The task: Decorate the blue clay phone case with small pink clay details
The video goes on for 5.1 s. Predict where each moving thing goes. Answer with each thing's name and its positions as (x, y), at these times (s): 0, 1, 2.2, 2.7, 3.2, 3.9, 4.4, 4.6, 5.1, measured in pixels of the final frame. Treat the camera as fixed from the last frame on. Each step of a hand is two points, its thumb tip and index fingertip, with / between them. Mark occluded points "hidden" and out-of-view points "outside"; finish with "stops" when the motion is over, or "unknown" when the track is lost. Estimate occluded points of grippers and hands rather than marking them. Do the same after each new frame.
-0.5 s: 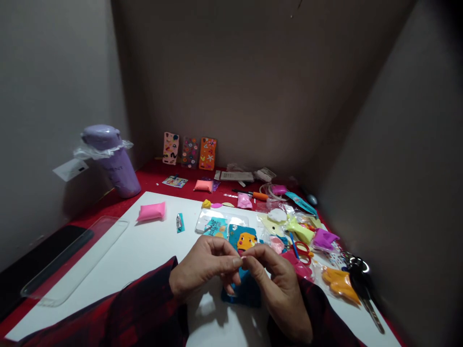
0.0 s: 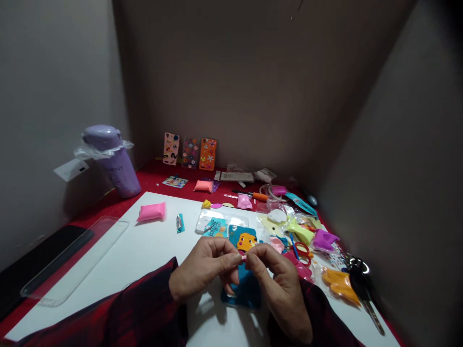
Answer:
left hand: (244, 254)/(239, 264) (241, 247)/(237, 272) (242, 247)/(237, 278) (241, 245)/(238, 278) (237, 240)/(237, 269) (245, 255)/(238, 268) (245, 254)/(239, 270) stops
right hand: (250, 255)/(246, 268) (245, 262)/(240, 261) (243, 262)/(238, 267) (244, 262)/(237, 257) (246, 259)/(243, 267) (248, 260)/(243, 266) (245, 259)/(242, 268) stops

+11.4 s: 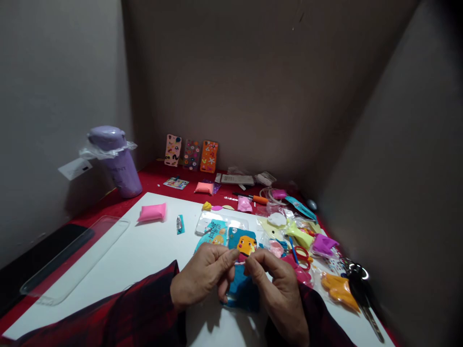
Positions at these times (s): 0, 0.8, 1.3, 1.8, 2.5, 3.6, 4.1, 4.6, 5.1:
left hand: (241, 248)/(234, 283) (243, 253)/(235, 272) (245, 254)/(238, 273) (243, 251)/(238, 273) (245, 256)/(239, 271) stops
right hand: (248, 258)/(247, 275) (249, 259)/(248, 275) (253, 256)/(245, 272) (248, 259)/(246, 273) (249, 260)/(245, 273) (249, 260)/(245, 269) stops

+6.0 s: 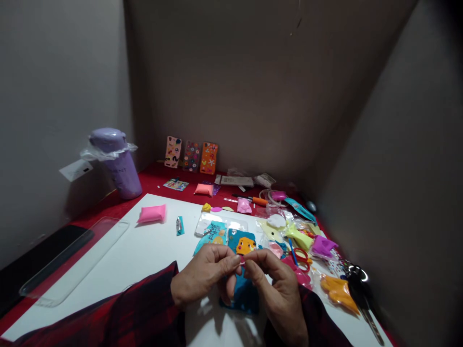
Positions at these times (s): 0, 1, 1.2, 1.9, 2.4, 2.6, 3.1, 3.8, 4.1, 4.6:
small pink clay strip: (242, 262) (238, 253) (235, 247) (235, 234) (235, 234) (234, 235) (235, 236) (235, 239) (235, 237) (236, 244)
teal snack packet: (213, 236) (213, 236) (213, 236) (213, 236) (213, 236) (215, 239) (215, 236) (199, 218) (207, 220) (207, 220)
left hand: (243, 254)/(239, 273) (231, 239)/(231, 245) (225, 237)/(225, 246) (182, 219)/(186, 221) (205, 240)/(197, 243) (202, 245)/(200, 250) (203, 241)/(200, 249) (191, 227)/(189, 232) (194, 222)/(191, 224) (221, 248)/(229, 249)
right hand: (247, 260)/(243, 268) (245, 246)/(246, 260) (239, 238)/(242, 248) (240, 227)/(241, 233) (239, 227)/(240, 233) (239, 229)/(240, 234) (238, 230)/(240, 235) (239, 231)/(239, 239) (238, 229)/(240, 236) (236, 235)/(238, 240)

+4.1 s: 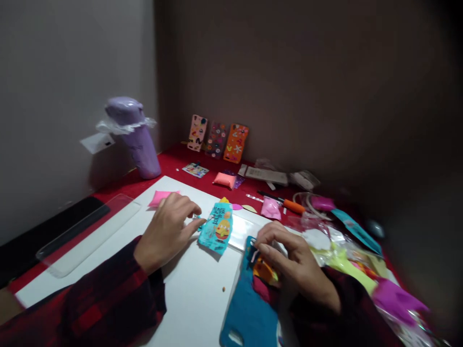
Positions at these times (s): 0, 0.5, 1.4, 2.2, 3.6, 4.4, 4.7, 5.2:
small pink clay strip: (255, 254) (255, 263) (250, 269) stops
left hand: (205, 220)/(202, 222) (234, 265)/(244, 270) (243, 299)/(227, 308) (238, 285)/(240, 296) (236, 284)/(242, 292) (237, 284)/(243, 292) (236, 283)/(243, 290) (240, 286)/(251, 286)
right hand: (261, 245)/(262, 254) (257, 251)/(259, 258) (253, 259)/(252, 265) stops

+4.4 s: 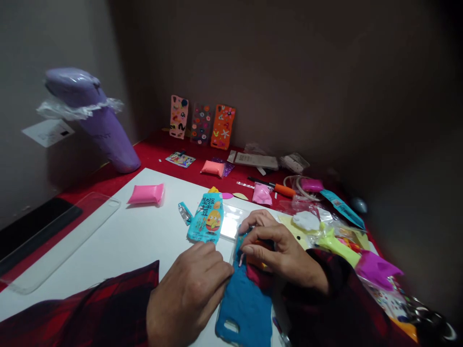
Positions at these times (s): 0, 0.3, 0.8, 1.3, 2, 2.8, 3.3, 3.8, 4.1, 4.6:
left hand: (228, 278)/(235, 284) (227, 276)/(234, 282) (231, 280)/(242, 277) (231, 277)/(239, 275) (234, 276)/(233, 277) (229, 275)/(233, 277) (229, 276)/(238, 275) stops
right hand: (244, 249)/(244, 256) (243, 249)/(244, 254) (243, 249)/(243, 254) (248, 241)/(238, 239) (252, 236)/(247, 243) (251, 237)/(244, 243) (250, 239)/(243, 242) (250, 237)/(244, 239) (255, 231)/(248, 237) (250, 239)/(242, 240)

